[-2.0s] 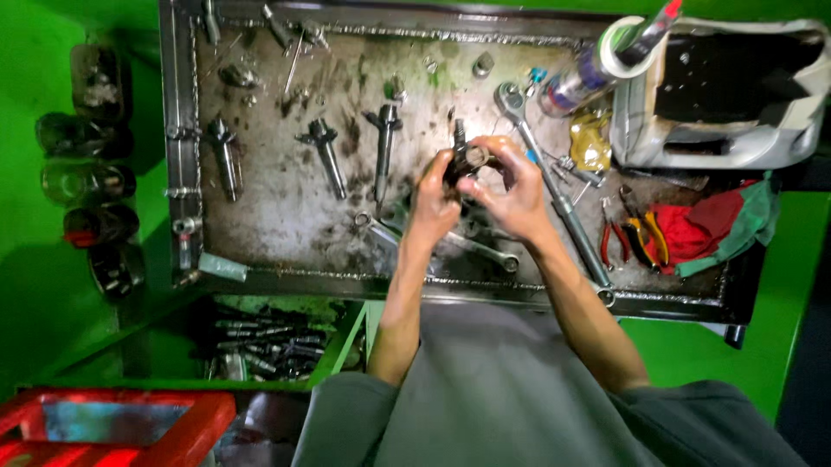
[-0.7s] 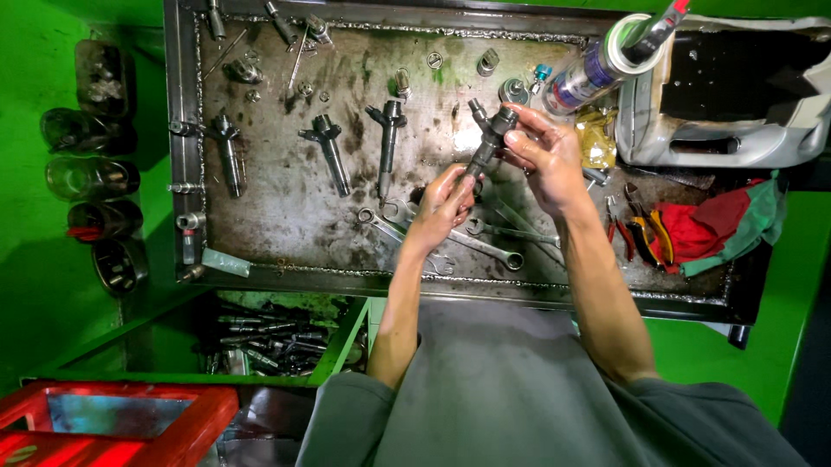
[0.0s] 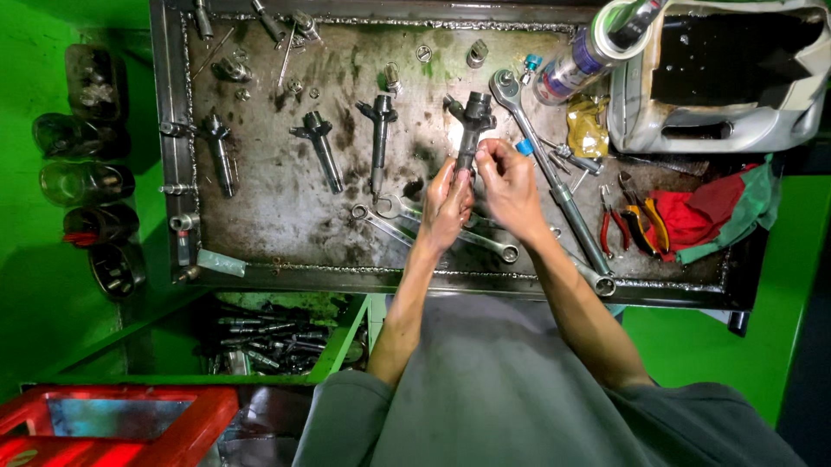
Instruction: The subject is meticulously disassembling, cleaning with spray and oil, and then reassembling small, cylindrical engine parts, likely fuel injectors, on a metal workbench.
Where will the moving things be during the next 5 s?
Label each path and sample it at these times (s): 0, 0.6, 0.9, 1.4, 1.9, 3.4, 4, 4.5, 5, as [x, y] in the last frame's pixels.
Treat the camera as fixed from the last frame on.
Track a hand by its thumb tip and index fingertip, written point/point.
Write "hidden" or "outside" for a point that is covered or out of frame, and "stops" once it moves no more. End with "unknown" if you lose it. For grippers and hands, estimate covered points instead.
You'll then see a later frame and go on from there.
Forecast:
dark steel fuel injector: [467, 145] [459, 148] [465, 147] [465, 146] [453, 142] [473, 139] [474, 152] [461, 156] [452, 155]
left hand: [464, 170]/[473, 176] [460, 170]/[470, 174] [465, 174]/[471, 178] [468, 180]/[461, 165] [459, 181]/[456, 163] [471, 182]/[460, 168] [473, 179]/[479, 190] [456, 175]/[469, 190] [443, 174]/[464, 192]
right hand: [478, 154]/[473, 164] [466, 156]/[470, 149] [474, 154]/[472, 160] [474, 157]/[472, 160] [463, 174]/[462, 172] [426, 184]/[425, 175] [478, 168]/[477, 165] [458, 167]/[463, 169] [457, 171]/[458, 166]

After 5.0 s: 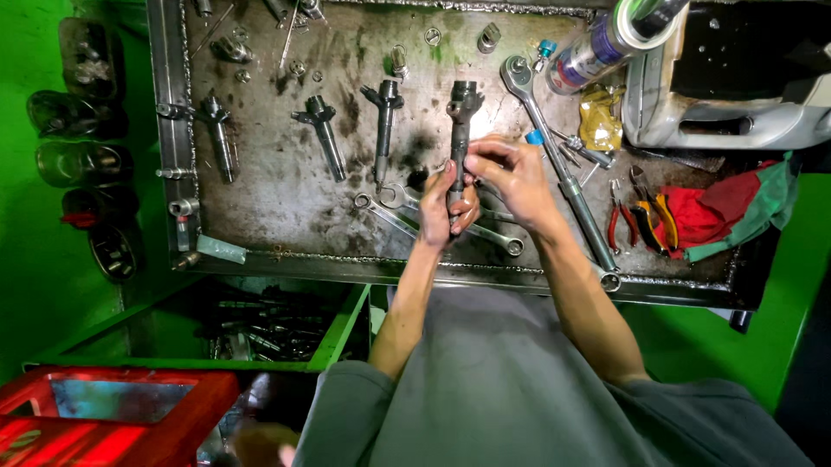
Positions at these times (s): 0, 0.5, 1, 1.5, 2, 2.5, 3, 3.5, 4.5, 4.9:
dark steel fuel injector: [460, 143] [468, 147] [467, 137] [464, 133] [470, 130] [479, 131] [487, 134] [482, 139] [449, 152] [450, 156]
left hand: [450, 163]/[471, 182] [452, 163]/[473, 187] [468, 172]/[474, 169] [480, 170]/[477, 176] [475, 163]/[470, 164] [474, 155]/[483, 176] [479, 153]/[475, 147] [464, 150]/[466, 149] [435, 133]/[461, 136] [457, 153]/[457, 159]
right hand: [465, 161]/[466, 155] [471, 154]/[470, 162] [476, 154]/[473, 161] [475, 146]/[469, 146] [471, 157]/[471, 159] [488, 141]/[486, 147] [482, 142]/[478, 126] [481, 147]/[485, 133] [467, 158]/[461, 155] [456, 172]/[457, 166]

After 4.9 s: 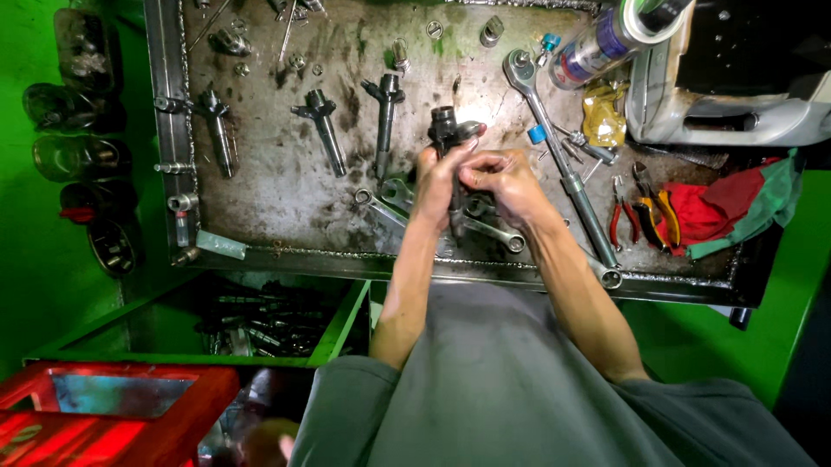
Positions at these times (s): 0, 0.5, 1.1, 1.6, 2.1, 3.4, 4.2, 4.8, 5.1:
dark steel fuel injector: [452, 153] [463, 170] [454, 178] [442, 154] [452, 149] [441, 150] [457, 160] [461, 157] [466, 147]
left hand: [459, 151]/[458, 157] [459, 141]/[467, 165] [438, 124]/[457, 164] [417, 134]/[444, 115] [432, 137]/[470, 113] [457, 176]/[444, 161] [446, 152]/[458, 146] [446, 143]/[467, 138] [428, 146]/[457, 126]
right hand: [457, 170]/[459, 164] [465, 160]/[465, 164] [470, 165]/[471, 175] [488, 170]/[491, 176] [460, 159]/[469, 154] [481, 163]/[484, 160] [466, 170]/[474, 155] [470, 170]/[477, 170] [478, 166]/[481, 170]

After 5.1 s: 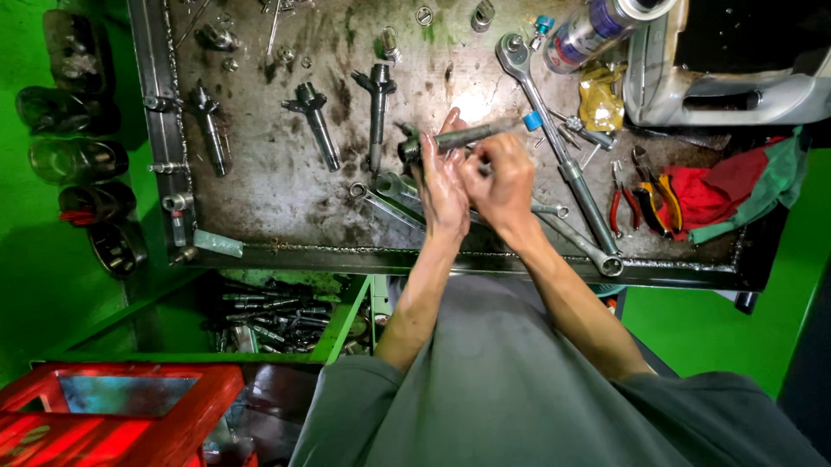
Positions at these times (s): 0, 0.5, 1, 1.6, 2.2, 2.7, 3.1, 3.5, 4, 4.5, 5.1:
dark steel fuel injector: [461, 136] [459, 132] [453, 138] [444, 140] [451, 137] [448, 142] [451, 137] [438, 163] [430, 163] [421, 142] [466, 115]
left hand: [422, 137]/[452, 115] [420, 133]/[447, 101] [412, 141]/[438, 107] [429, 146]/[444, 110] [410, 145]/[438, 104] [434, 155]/[446, 115] [395, 150]/[419, 115] [390, 140]/[424, 116] [426, 152]/[419, 137] [442, 145]/[432, 124] [580, 228]/[594, 202]
right hand: [475, 156]/[479, 160] [460, 142]/[460, 143] [480, 147]/[478, 154] [461, 141]/[458, 148] [464, 142]/[463, 148] [471, 144]/[468, 147] [485, 141]/[482, 147] [528, 131]/[533, 133] [518, 158]/[530, 142] [688, 190]/[715, 182] [615, 235]/[625, 229]

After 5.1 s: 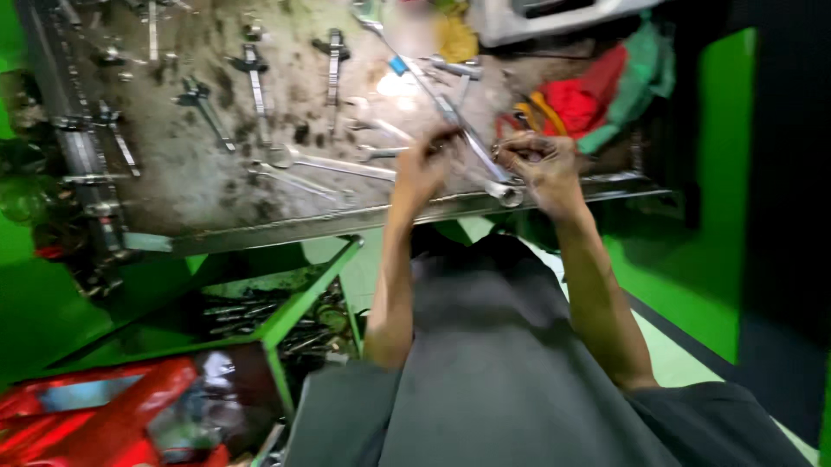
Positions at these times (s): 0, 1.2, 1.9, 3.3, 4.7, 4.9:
dark steel fuel injector: [334, 75] [334, 75] [334, 75] [334, 75] [353, 99] [352, 93]
left hand: [451, 153]/[457, 125] [619, 281]/[632, 265] [579, 288]/[580, 284] [542, 241]/[545, 236] [284, 142]/[268, 125] [280, 120]/[256, 101]
right hand: [488, 154]/[497, 147] [614, 266]/[617, 256] [646, 256]/[642, 259] [556, 243]/[551, 245] [358, 123]/[375, 116] [362, 126]/[380, 119]

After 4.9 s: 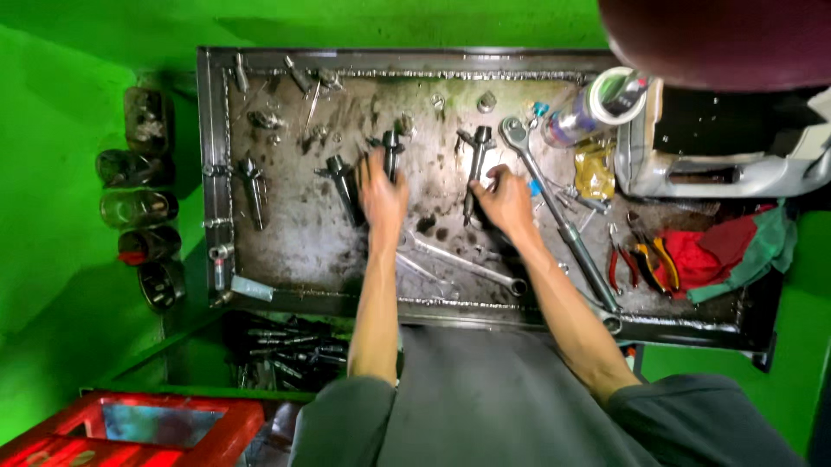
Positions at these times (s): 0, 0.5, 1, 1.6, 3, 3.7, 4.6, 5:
small cylindrical metal nut: [404, 125] [405, 132] [431, 182] [434, 190] [482, 251] [484, 252] [441, 245] [436, 245]
long flat dark metal file: [678, 208] [678, 208] [678, 208] [678, 208] [678, 208] [669, 230] [507, 290] [478, 249]
left hand: [399, 172]/[384, 152] [416, 139]/[408, 127] [428, 182]/[431, 176] [432, 198]/[440, 189] [495, 252]/[488, 249] [485, 259]/[480, 245] [452, 249]/[445, 236] [443, 245]/[438, 237]
right hand: [472, 189]/[489, 185] [475, 191]/[479, 185] [434, 188]/[438, 175] [467, 176]/[466, 178] [638, 206]/[646, 197] [624, 218]/[630, 210] [562, 297]/[530, 287] [490, 281]/[494, 261]

